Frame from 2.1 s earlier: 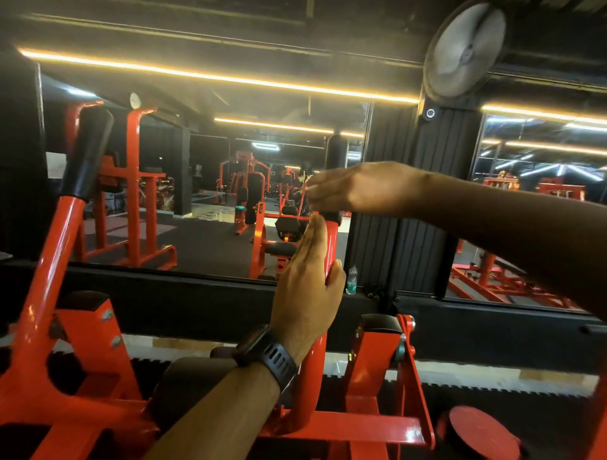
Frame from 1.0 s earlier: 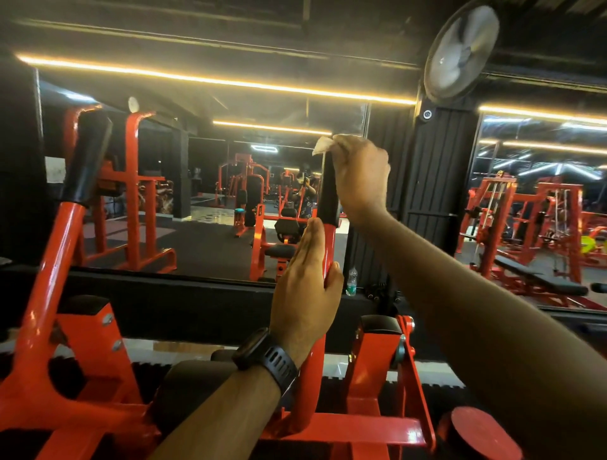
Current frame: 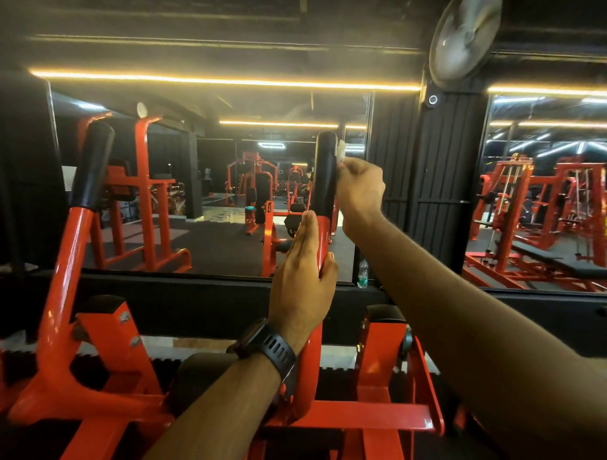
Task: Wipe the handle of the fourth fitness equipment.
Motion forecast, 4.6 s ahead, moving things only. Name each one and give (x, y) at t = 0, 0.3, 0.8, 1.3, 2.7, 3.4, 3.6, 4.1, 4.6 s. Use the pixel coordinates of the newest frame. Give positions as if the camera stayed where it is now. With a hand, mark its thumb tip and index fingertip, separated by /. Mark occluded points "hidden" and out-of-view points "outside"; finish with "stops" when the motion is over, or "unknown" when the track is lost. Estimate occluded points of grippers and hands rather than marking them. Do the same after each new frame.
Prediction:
crumpled white wipe: (340, 151) (337, 173) (324, 174) (313, 174) (322, 137) (335, 152) (340, 160) (343, 156) (344, 182)
right hand: (342, 166)/(329, 171) (340, 188)/(329, 190) (338, 183)/(329, 176) (353, 198)/(317, 173) (327, 143)/(322, 134) (341, 156)/(336, 150) (343, 160)/(335, 154) (341, 160)/(327, 165) (341, 185)/(324, 192)

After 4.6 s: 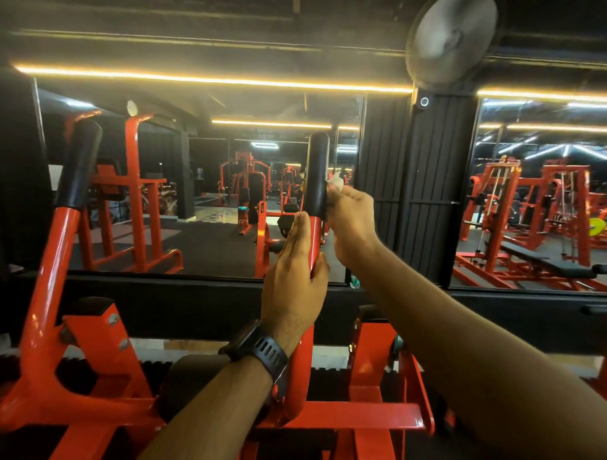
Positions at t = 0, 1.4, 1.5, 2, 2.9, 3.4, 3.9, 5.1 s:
crumpled white wipe: (336, 182) (301, 162) (299, 166) (298, 157) (297, 160) (296, 162) (309, 154) (306, 161)
right hand: (333, 185)/(316, 191) (330, 193)/(301, 175) (330, 187)/(299, 169) (329, 175)/(297, 160) (318, 180)/(287, 169) (323, 177)/(293, 165) (309, 154)/(311, 143) (310, 171)/(308, 169)

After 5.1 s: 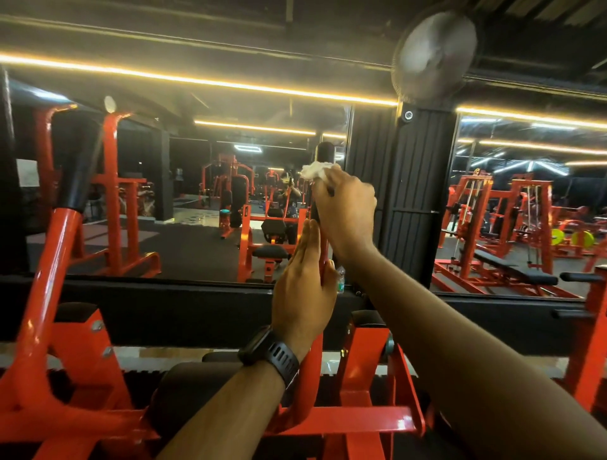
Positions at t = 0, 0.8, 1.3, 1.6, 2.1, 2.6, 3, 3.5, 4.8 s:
crumpled white wipe: (316, 171) (328, 183) (333, 173) (321, 163) (299, 188) (305, 158) (330, 139) (337, 190) outside
left hand: (334, 261)/(313, 218) (331, 263)/(308, 214) (333, 263)/(309, 217) (332, 261)/(309, 215) (333, 260)/(311, 215) (333, 257)/(309, 217) (333, 258)/(308, 216) (332, 257)/(311, 215) outside
right hand: (320, 181)/(317, 179) (338, 198)/(328, 191) (339, 183)/(328, 190) (332, 184)/(324, 164) (338, 205)/(308, 200) (333, 169)/(307, 151) (335, 157)/(332, 147) (339, 205)/(330, 215) outside

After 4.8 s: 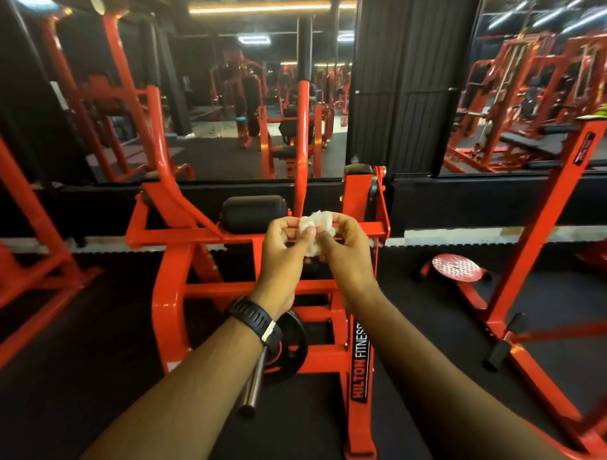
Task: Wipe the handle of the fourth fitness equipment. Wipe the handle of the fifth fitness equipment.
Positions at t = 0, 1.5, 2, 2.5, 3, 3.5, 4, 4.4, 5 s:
crumpled white wipe: (317, 228) outside outside outside outside (589, 142) (566, 117) (548, 130) (558, 126)
left hand: (310, 229)/(303, 224) outside outside outside outside (585, 137)/(581, 130) (551, 130)/(551, 121) (543, 133)/(544, 124) (543, 136)/(544, 125)
right hand: (316, 230)/(319, 222) outside outside outside outside (597, 136)/(595, 134) (567, 127)/(566, 122) (552, 134)/(556, 127) (558, 132)/(561, 124)

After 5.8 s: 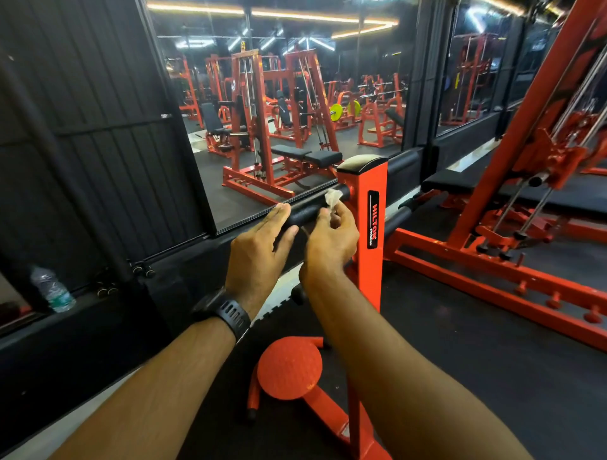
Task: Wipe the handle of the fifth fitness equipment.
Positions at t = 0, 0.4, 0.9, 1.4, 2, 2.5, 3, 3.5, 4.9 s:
crumpled white wipe: (333, 197) (316, 187) (315, 186) (313, 187) (302, 199) (337, 191) (323, 218) (292, 196) (323, 188)
right hand: (330, 208)/(330, 198) (334, 202)/(323, 186) (327, 208)/(314, 185) (326, 210)/(312, 186) (326, 208)/(301, 189) (330, 216)/(325, 196) (312, 226)/(307, 220) (310, 225)/(303, 193) (323, 210)/(321, 179)

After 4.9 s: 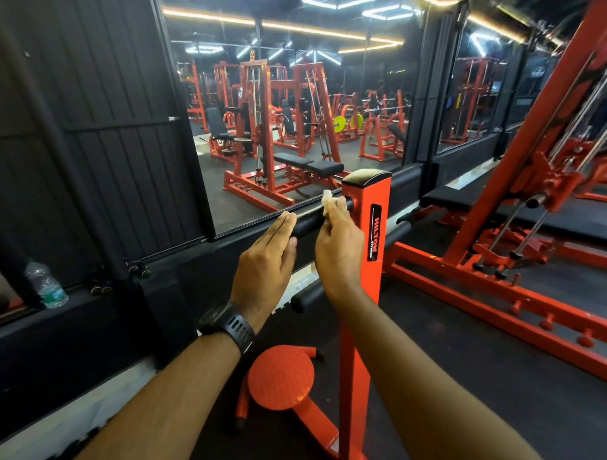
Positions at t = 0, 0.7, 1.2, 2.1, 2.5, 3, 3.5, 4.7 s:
crumpled white wipe: (327, 199) (342, 201) (341, 219) (312, 200) (305, 204) (308, 202) (311, 200) (314, 235)
right hand: (327, 221)/(326, 190) (334, 218)/(334, 207) (325, 232)/(316, 221) (322, 228)/(308, 202) (328, 222)/(308, 199) (324, 209)/(299, 203) (331, 207)/(313, 192) (303, 247)/(296, 247)

